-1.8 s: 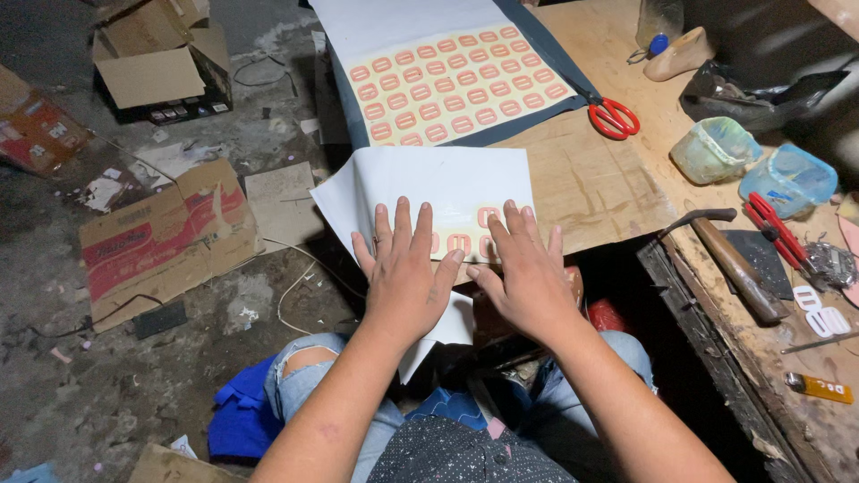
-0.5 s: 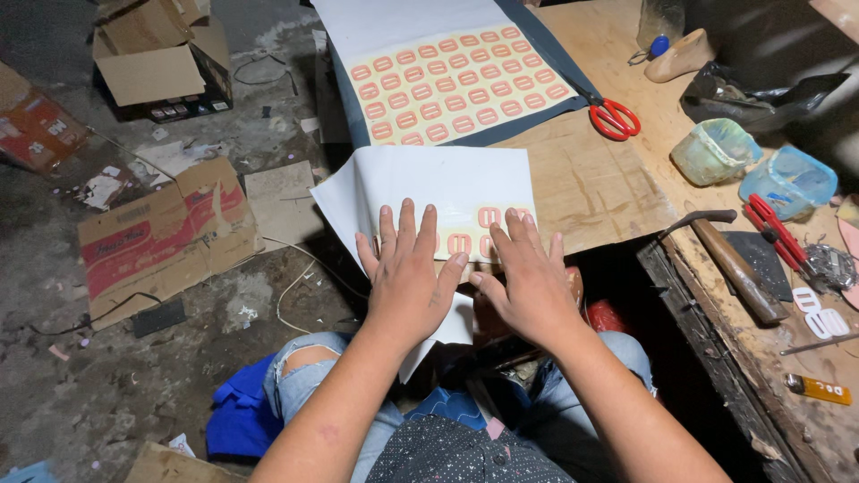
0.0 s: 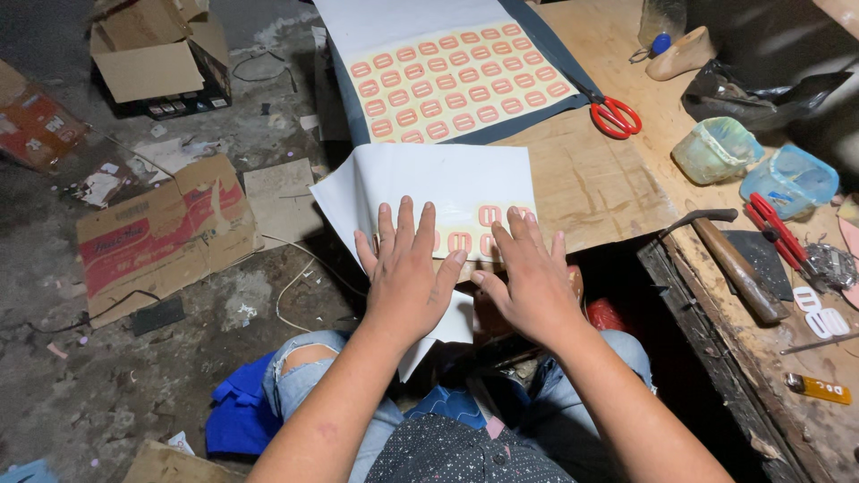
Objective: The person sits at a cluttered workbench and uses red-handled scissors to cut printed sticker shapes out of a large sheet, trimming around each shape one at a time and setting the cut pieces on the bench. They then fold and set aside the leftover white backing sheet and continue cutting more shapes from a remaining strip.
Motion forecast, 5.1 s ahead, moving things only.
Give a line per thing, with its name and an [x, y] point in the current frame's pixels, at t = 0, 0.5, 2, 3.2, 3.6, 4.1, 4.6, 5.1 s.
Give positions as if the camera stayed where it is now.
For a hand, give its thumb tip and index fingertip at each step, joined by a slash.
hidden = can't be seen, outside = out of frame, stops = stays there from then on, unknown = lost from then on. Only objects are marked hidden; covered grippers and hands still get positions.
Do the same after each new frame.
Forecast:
white sheet with printed orange shapes: [429, 213] [432, 217] [507, 109] [482, 133] stops
red-handled scissors: [600, 103] [600, 103] hidden [598, 102] [601, 112] [592, 171] [571, 183] [574, 181]
left hand: [460, 255]/[427, 209] [377, 250]/[364, 270] [394, 34]/outside [425, 145]/[400, 133] [423, 198]/[401, 174] [431, 193]/[413, 162] [303, 266]/[311, 261] [236, 352]/[258, 370]
right hand: [477, 278]/[498, 226] [523, 256]/[553, 232] [560, 271]/[560, 232] [596, 113]/[613, 102] [605, 134]/[623, 125] [593, 192]/[612, 184] [570, 202]/[588, 190] [571, 202]/[588, 193]

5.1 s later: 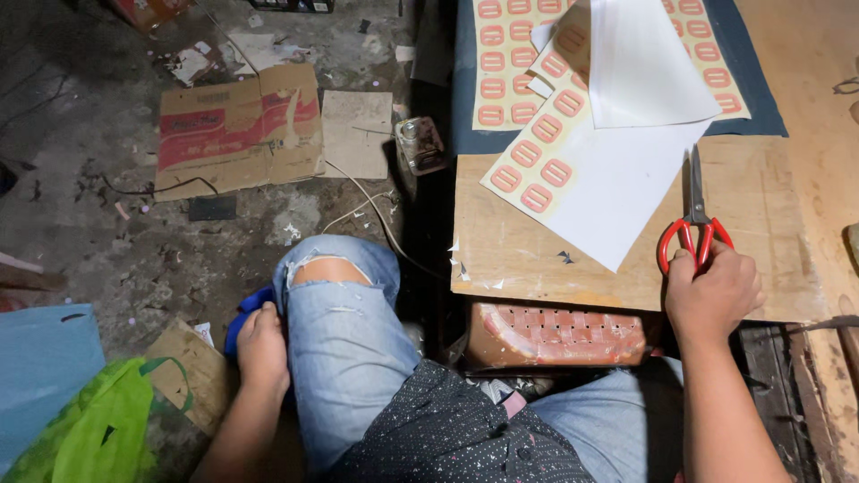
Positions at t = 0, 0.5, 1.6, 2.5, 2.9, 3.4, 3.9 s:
white sheet with printed orange shapes: [608, 131] [608, 131] [620, 140] [622, 157] [625, 165] [628, 177] [629, 178]
red-handled scissors: [697, 221] [694, 221] [711, 234] [603, 332] [555, 359] [544, 334] [545, 334]
left hand: [270, 284]/[286, 308] [306, 271]/[326, 272] [547, 195]/[515, 181] [546, 229]/[540, 221] [551, 241]/[545, 232] [555, 256]/[549, 249] [556, 258]/[550, 249]
right hand: [685, 246]/[710, 243] [682, 243]/[707, 235] [689, 264]/[709, 259] [579, 364]/[583, 339] [558, 367]/[533, 368] [537, 340]/[522, 355] [542, 342]/[523, 355]

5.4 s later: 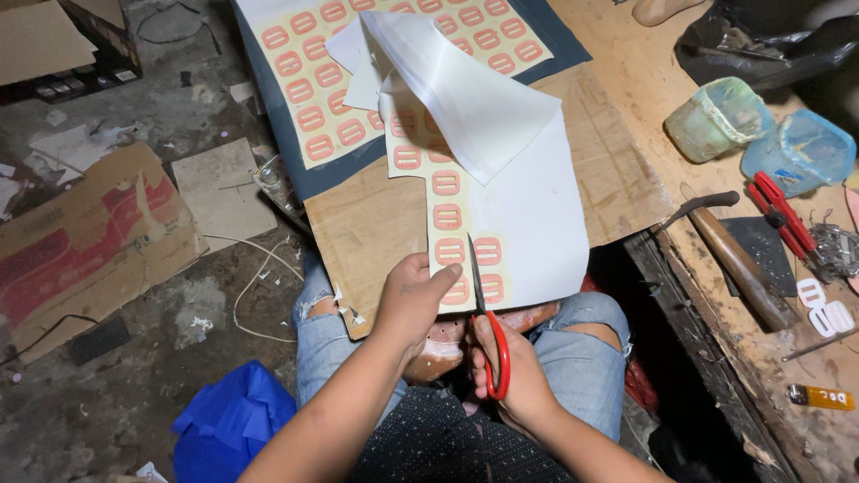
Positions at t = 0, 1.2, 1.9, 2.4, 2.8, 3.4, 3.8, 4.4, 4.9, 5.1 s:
white sheet with printed orange shapes: [490, 177] [464, 189] stops
red-handled scissors: [485, 314] [482, 277] [482, 275] [463, 266] [487, 303] [484, 323] [486, 321] [483, 325] [487, 330] [499, 331]
cut-out orange sticker piece: hidden hidden hidden [381, 310] [377, 279] [417, 281] [417, 281] [406, 270] [435, 290] [455, 291]
cut-out orange sticker piece: hidden hidden hidden [385, 263] [377, 236] [448, 252] [449, 250] [432, 255] stops
left hand: [458, 268]/[456, 258] [395, 281]/[409, 258] [394, 281]/[411, 261] [390, 277]/[400, 268] [380, 275]/[377, 245] [421, 278]/[420, 258] [422, 276]/[423, 258] [409, 268]/[404, 244] [438, 282]/[438, 268] [460, 287]/[459, 275]
right hand: [480, 319]/[467, 338] [487, 293]/[518, 294] [487, 291]/[505, 298] [467, 280]/[497, 283] [492, 316]/[471, 322] [484, 346]/[481, 344] [484, 340]/[489, 345] [486, 334]/[476, 346] [480, 347]/[469, 337] [494, 350]/[483, 339]

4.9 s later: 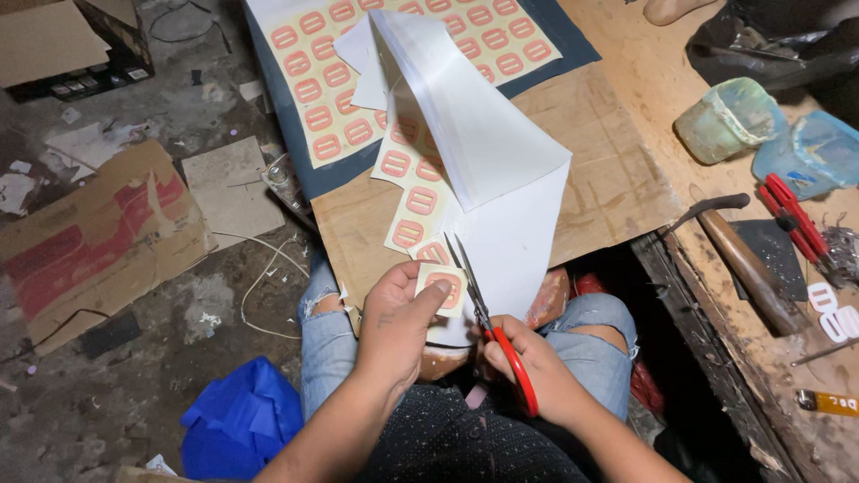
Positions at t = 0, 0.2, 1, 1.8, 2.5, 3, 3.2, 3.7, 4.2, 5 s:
red-handled scissors: [493, 330] [504, 332] [554, 376] [555, 371] [562, 385] [546, 368] [543, 361] [556, 374] [563, 385] [563, 384]
cut-out orange sticker piece: [440, 290] [462, 291] [505, 309] [513, 310] [503, 307] [511, 313] [508, 314] [503, 315] [508, 320] [506, 330]
left hand: [444, 282]/[444, 268] [465, 287]/[464, 275] [513, 312]/[519, 295] [515, 314]/[507, 281] [503, 318]/[500, 284] [520, 316]/[524, 308] [518, 317]/[522, 315] [507, 325]/[524, 318] [511, 332]/[519, 333] [509, 342]/[516, 344]
right hand: [485, 347]/[474, 337] [499, 351]/[488, 340] [545, 396]/[536, 382] [549, 386]/[535, 376] [557, 406]/[548, 399] [537, 385]/[525, 370] [539, 380]/[523, 364] [552, 401]/[545, 387] [561, 412]/[549, 390] [564, 418]/[554, 396]

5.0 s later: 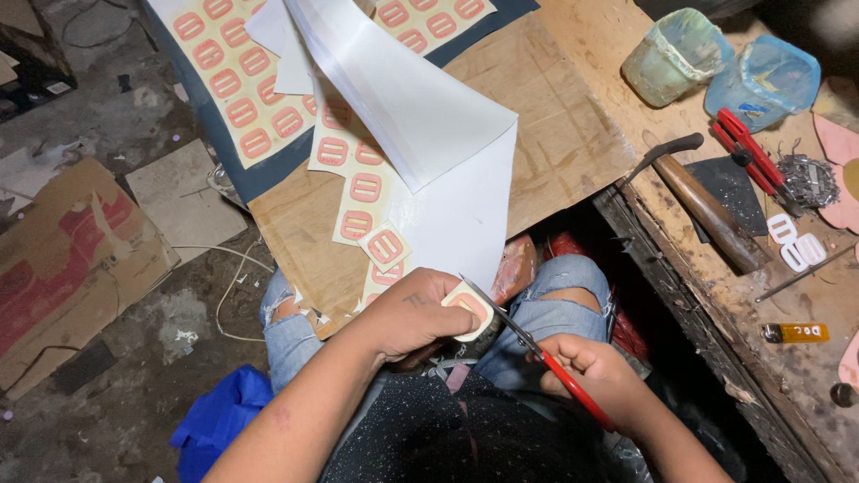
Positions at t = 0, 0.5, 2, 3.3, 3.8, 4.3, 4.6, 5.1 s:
red-handled scissors: [540, 352] [531, 353] [531, 330] [513, 330] [528, 345] [523, 343] [524, 341] [535, 350]
cut-out orange sticker piece: [467, 311] [460, 276] [342, 214] stops
cut-out orange sticker piece: [385, 247] [385, 247] [385, 247] [472, 285] [467, 290] [477, 307] [478, 309] [466, 308]
left hand: [474, 322]/[482, 322] [467, 281]/[474, 274] [366, 229]/[344, 193] [480, 282]/[481, 269] [474, 292]/[460, 267] [488, 310]/[495, 304] [490, 314]/[494, 308] [470, 322]/[484, 319]
right hand: [543, 385]/[532, 364] [531, 370]/[512, 359] [530, 350]/[517, 343] [504, 345]/[490, 329] [525, 364]/[514, 354] [518, 365]/[504, 339] [519, 364]/[506, 341] [536, 385]/[525, 364]

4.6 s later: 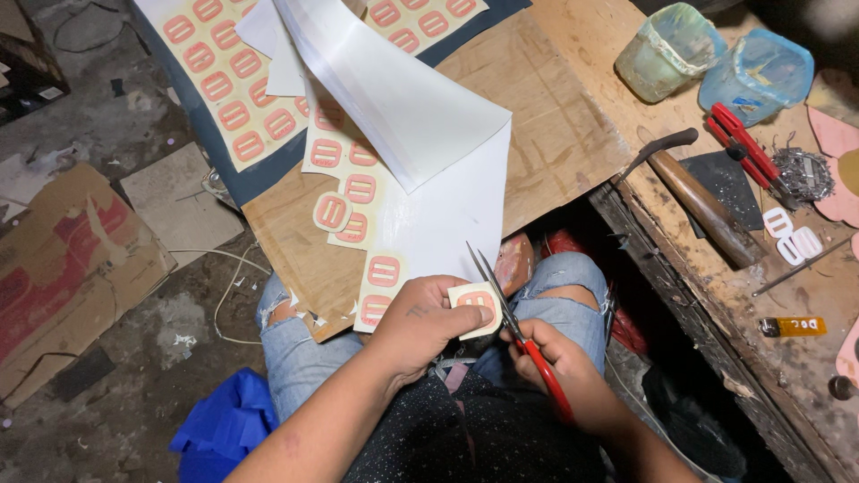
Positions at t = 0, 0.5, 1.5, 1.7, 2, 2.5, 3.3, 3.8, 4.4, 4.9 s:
red-handled scissors: [522, 339] [533, 348] [520, 352] [512, 341] [519, 348] [530, 354] [528, 294] [499, 333] [520, 344] [532, 343]
cut-out orange sticker piece: [475, 309] [463, 308] [460, 303] [467, 309] [464, 314] [459, 315] [473, 309] [453, 296] [446, 309] [448, 315]
left hand: [487, 313]/[491, 307] [467, 321]/[482, 318] [469, 296]/[474, 293] [477, 303]/[482, 299] [473, 309]/[480, 304] [465, 320]/[477, 315] [474, 309]/[479, 303] [457, 298]/[471, 293] [449, 315]/[463, 313] [446, 325]/[457, 316]
right hand: [517, 363]/[504, 340] [535, 383]/[523, 362] [518, 374]/[506, 359] [509, 364]/[493, 344] [517, 366]/[501, 350] [533, 385]/[522, 368] [508, 328]/[502, 308] [493, 352]/[483, 334] [524, 377]/[516, 362] [535, 371]/[533, 361]

